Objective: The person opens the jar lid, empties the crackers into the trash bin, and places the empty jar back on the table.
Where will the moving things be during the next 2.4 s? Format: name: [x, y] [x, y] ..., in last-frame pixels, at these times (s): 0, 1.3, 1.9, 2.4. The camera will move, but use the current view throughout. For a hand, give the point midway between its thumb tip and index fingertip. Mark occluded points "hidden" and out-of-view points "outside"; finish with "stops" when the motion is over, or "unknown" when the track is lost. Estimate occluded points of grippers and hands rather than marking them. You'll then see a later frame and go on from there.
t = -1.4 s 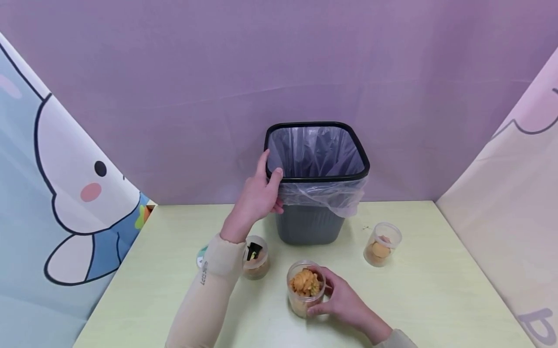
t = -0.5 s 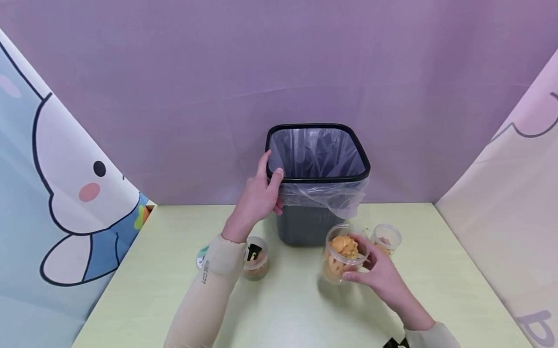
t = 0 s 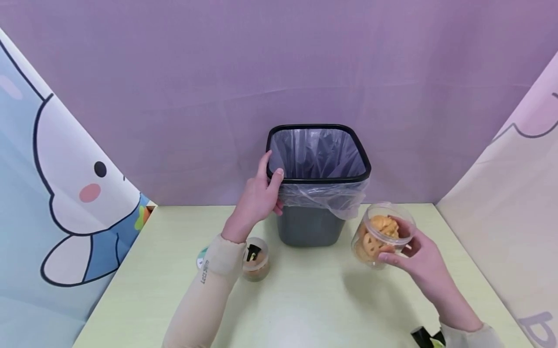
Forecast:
wide clear plastic cracker jar: [382, 235] [402, 173] [391, 154] [378, 140]
right hand: [383, 236] [401, 176] [389, 159] [378, 147]

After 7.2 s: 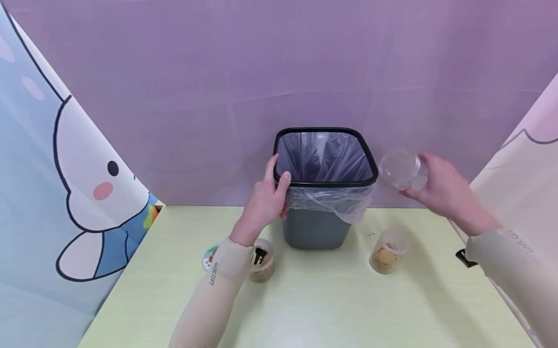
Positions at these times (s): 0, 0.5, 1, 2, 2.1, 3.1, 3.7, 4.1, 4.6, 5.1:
wide clear plastic cracker jar: [404, 171] [410, 203] [415, 227] stops
narrow clear plastic cracker jar: [388, 252] [388, 252] [388, 252] [388, 252] [388, 252] [388, 252] [388, 253] [388, 253] [380, 257] [351, 271]
translucent round jar lid: [395, 242] [395, 242] [395, 242] [395, 242] [395, 242] [395, 242] [395, 242] [394, 241] [388, 244] [356, 258]
right hand: [408, 175] [411, 208] [416, 227] [420, 240] [422, 243] [400, 259] [389, 254] [385, 249] [377, 252] [348, 267]

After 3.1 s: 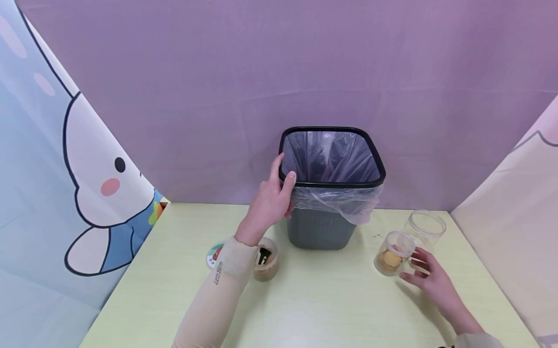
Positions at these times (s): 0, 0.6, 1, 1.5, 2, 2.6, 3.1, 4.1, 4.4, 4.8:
narrow clear plastic cracker jar: [393, 255] [393, 255] [393, 255] [385, 259] [355, 272] [327, 290] stops
translucent round jar lid: [400, 244] [400, 244] [400, 243] [393, 246] [361, 260] [331, 280] [326, 282] stops
left hand: [288, 162] [289, 162] [289, 162] [289, 162] [288, 161] [289, 161] [289, 162] [296, 225] [314, 257] [323, 274]
right hand: [406, 262] [395, 256] [391, 251] [382, 254] [352, 268] [323, 288] [318, 292] stops

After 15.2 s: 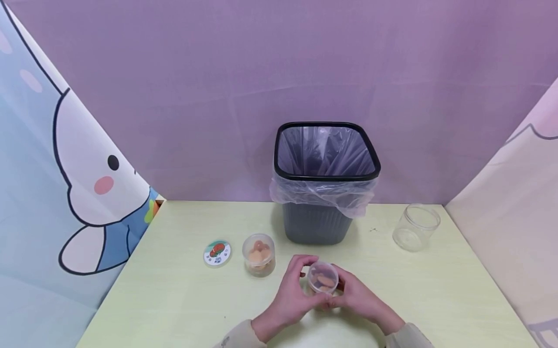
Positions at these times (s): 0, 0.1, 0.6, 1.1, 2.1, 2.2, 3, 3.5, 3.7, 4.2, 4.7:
translucent round jar lid: [323, 277] [322, 277] [323, 276] [323, 276] [301, 262] [292, 259] [228, 241] [234, 246] [234, 247] [230, 247] [223, 252]
left hand: [324, 277] [324, 277] [322, 276] [324, 280] [302, 263] [294, 260] [229, 239] [236, 243] [238, 244] [239, 244] [238, 224]

